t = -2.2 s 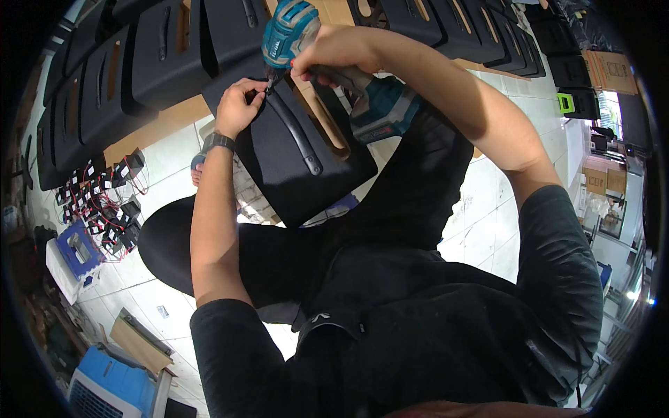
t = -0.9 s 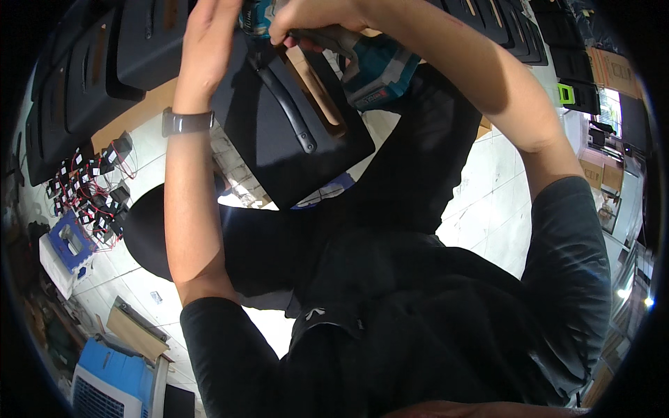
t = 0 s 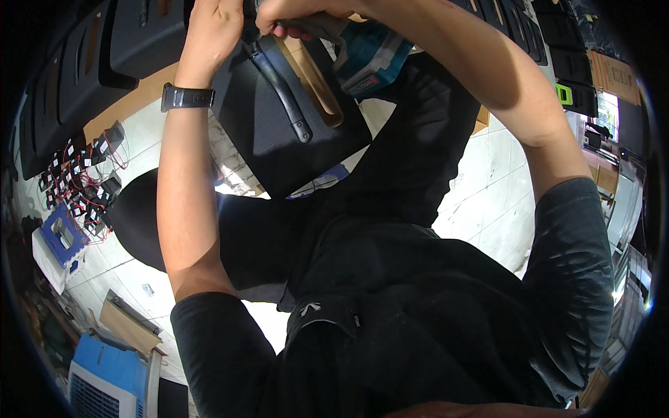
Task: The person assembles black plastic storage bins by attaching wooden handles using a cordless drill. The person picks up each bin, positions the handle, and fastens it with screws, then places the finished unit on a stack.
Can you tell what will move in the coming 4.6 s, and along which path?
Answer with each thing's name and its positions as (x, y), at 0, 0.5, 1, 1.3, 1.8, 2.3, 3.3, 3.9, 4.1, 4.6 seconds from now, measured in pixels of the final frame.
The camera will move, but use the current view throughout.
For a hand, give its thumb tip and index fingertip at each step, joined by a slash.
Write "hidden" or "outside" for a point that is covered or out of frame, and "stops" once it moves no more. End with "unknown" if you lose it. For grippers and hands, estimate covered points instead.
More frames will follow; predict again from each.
teal cordless drill: (303, 21) (307, 16) (396, 3) (368, 13) outside (479, 16) (516, 62) (518, 49) (506, 34) (344, 45)
black slotted box with handle: (287, 110) (287, 110) (287, 110) (289, 84) (306, 82) (347, 30) outside outside stops
left hand: outside outside (257, 69)/(260, 52) (258, 68)/(248, 63) (267, 68)/(267, 78) outside outside outside outside (277, 141)/(275, 132)
right hand: (264, 27)/(272, 30) (274, 21)/(283, 26) outside outside outside (478, 10)/(489, 18) (515, 40)/(510, 38) (501, 31)/(500, 25) (494, 22)/(491, 17) (339, 63)/(331, 22)

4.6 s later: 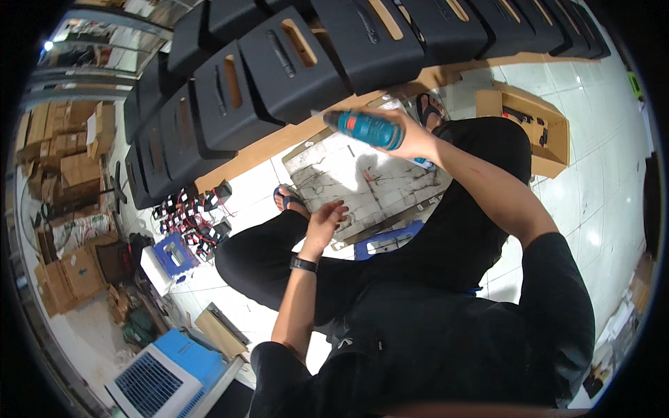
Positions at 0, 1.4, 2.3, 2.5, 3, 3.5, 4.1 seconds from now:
teal cordless drill: (371, 130) (435, 307) (343, 217) (367, 222) (356, 249) (216, 289) (229, 283)
left hand: (340, 212)/(342, 202) outside (164, 367)/(150, 364) (162, 356)/(147, 351) (178, 378)/(164, 376) outside outside
right hand: (371, 147)/(354, 112) (418, 330)/(398, 297) (349, 252)/(312, 219) (365, 257)/(331, 232) (359, 281)/(315, 251) (233, 307)/(212, 286) (247, 301)/(237, 286)

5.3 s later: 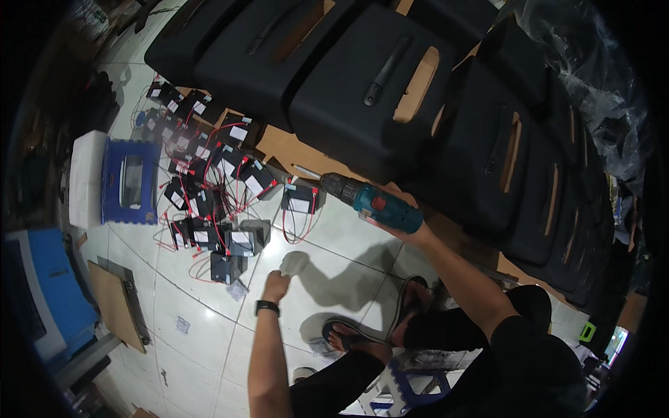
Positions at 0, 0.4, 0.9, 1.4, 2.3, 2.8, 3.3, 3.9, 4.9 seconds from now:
teal cordless drill: (382, 207) (380, 211) (393, 224) (390, 235) (383, 237) (371, 242) (370, 245) (394, 220) (394, 220)
black slotted box with handle: (267, 52) (267, 52) (267, 52) (267, 52) (267, 52) (267, 52) (267, 52) (280, 33) (277, 33)
left hand: (294, 282)/(279, 273) (326, 241)/(268, 249) (330, 243)/(318, 245) (331, 246)/(308, 255) (258, 40)/(255, 38) (285, 21)/(267, 22) (279, 22)/(260, 31) (278, 30)/(260, 40) (271, 27)/(252, 38)
right hand: (367, 219)/(367, 190) (381, 197)/(368, 197) (384, 226)/(376, 207) (382, 229)/(378, 212) (381, 217)/(381, 203) (383, 220)/(380, 204) (378, 230)/(383, 212) (435, 229)/(434, 222) (391, 143)/(451, 155)

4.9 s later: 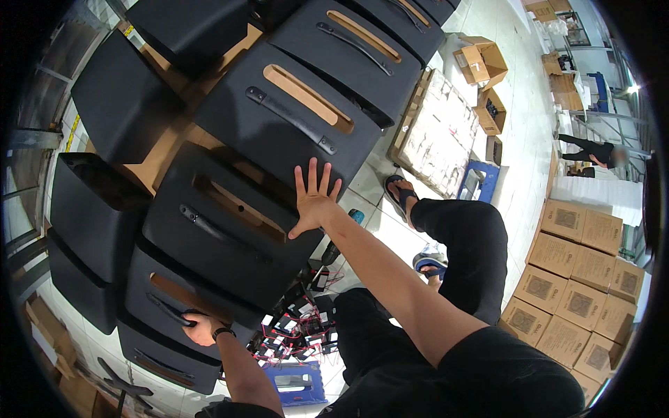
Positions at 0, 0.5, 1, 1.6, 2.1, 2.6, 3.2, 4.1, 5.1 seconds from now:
black slotted box with handle: (180, 303) (179, 309) (177, 317) (181, 317) (176, 314) (172, 316) (175, 313) (190, 294) (420, 344)
left hand: (182, 314)/(188, 323) (179, 318)/(186, 329) (179, 320)/(180, 335) (177, 320)/(178, 335) (175, 319)/(176, 335) (174, 317)/(175, 334) (176, 317)/(179, 330) (179, 307)/(183, 312) outside
right hand: (294, 238)/(300, 169) (287, 240)/(298, 172) (277, 206)/(291, 160) (257, 124)/(259, 96) (360, 140)/(353, 121) (346, 171)/(319, 145) (331, 179)/(319, 148) (304, 221)/(292, 150) (442, 243)/(392, 261)

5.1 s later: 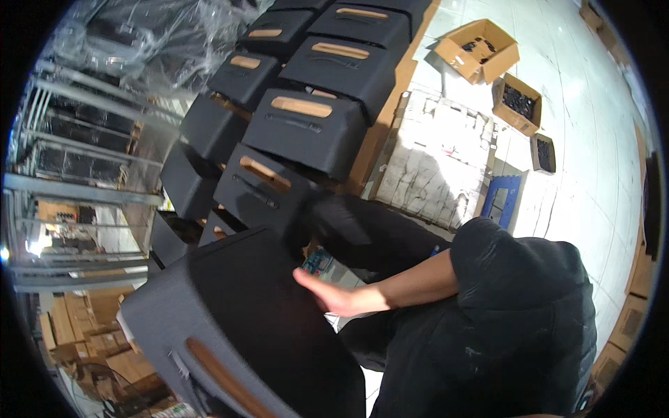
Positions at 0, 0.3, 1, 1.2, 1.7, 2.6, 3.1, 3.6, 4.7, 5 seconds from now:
black slotted box with handle: (240, 334) (301, 192) (446, 146) (452, 153) (451, 136) (450, 146) (446, 149) (447, 138) stops
left hand: outside/(216, 417) (270, 250)/(265, 234) (452, 114)/(444, 123) (464, 121)/(456, 126) (468, 128)/(459, 115) (442, 156)/(427, 154) (435, 157)/(426, 156) (304, 234)/(301, 236) (314, 282)/(305, 270) (311, 276)/(298, 268)
right hand: (290, 266)/(275, 279) (403, 156)/(382, 165) (478, 158)/(469, 166) (481, 162)/(471, 169) (448, 54)/(449, 43) (407, 72)/(407, 71) (410, 71)/(410, 69) (424, 62)/(424, 60) (459, 96)/(458, 79) (529, 198)/(550, 178)

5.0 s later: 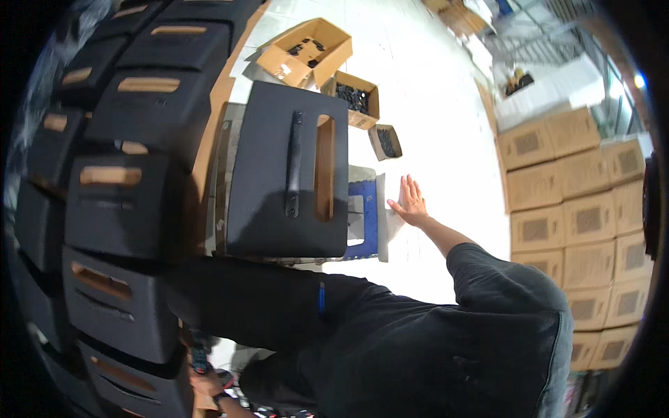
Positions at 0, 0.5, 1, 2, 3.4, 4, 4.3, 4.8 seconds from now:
teal cordless drill: (199, 355) (189, 390) outside hidden (371, 70) (366, 59) (365, 109) (351, 148)
black slotted box with handle: (290, 169) (290, 169) (290, 169) (290, 169) (284, 182) (275, 172) (271, 185) (267, 188)
left hand: (205, 365)/(189, 363) (203, 390)/(191, 399) outside unknown
right hand: (386, 204)/(404, 178) (392, 247)/(394, 193) (352, 277)/(341, 258) unknown

